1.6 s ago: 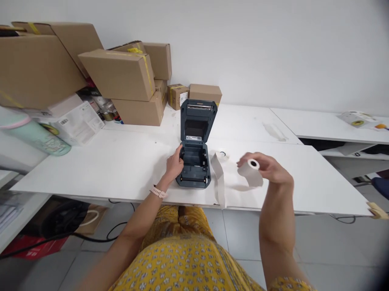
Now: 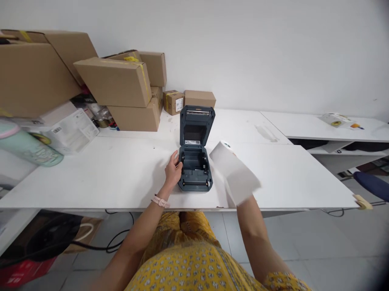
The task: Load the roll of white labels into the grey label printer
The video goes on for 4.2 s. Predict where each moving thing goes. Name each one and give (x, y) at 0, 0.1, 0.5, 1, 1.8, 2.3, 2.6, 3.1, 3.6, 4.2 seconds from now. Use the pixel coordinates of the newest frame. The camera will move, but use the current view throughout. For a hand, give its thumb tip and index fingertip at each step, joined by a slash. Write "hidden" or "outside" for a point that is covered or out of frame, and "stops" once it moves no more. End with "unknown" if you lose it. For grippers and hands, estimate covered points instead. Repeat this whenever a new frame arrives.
full roll of white labels: hidden (214, 151) (193, 157) (192, 160) (194, 161) (194, 161) (195, 161) (195, 161) hidden hidden
left hand: (181, 162)/(178, 150) (181, 162)/(177, 150) (180, 163)/(176, 150) (181, 162)/(176, 150) (181, 162)/(178, 151) (182, 162)/(179, 153) (192, 180)/(180, 166) (191, 185)/(176, 167) (185, 170)/(180, 164) (187, 171)/(182, 163)

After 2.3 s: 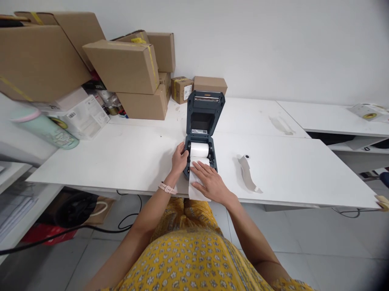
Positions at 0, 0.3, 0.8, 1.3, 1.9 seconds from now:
left hand: (187, 151)/(185, 142) (196, 169)/(185, 155) (195, 173)/(181, 156) (190, 158)/(185, 152) (192, 160)/(187, 152)
right hand: (192, 183)/(188, 168) (215, 143)/(207, 144) (231, 116)/(217, 114) (212, 161)/(216, 150) (211, 162)/(217, 153)

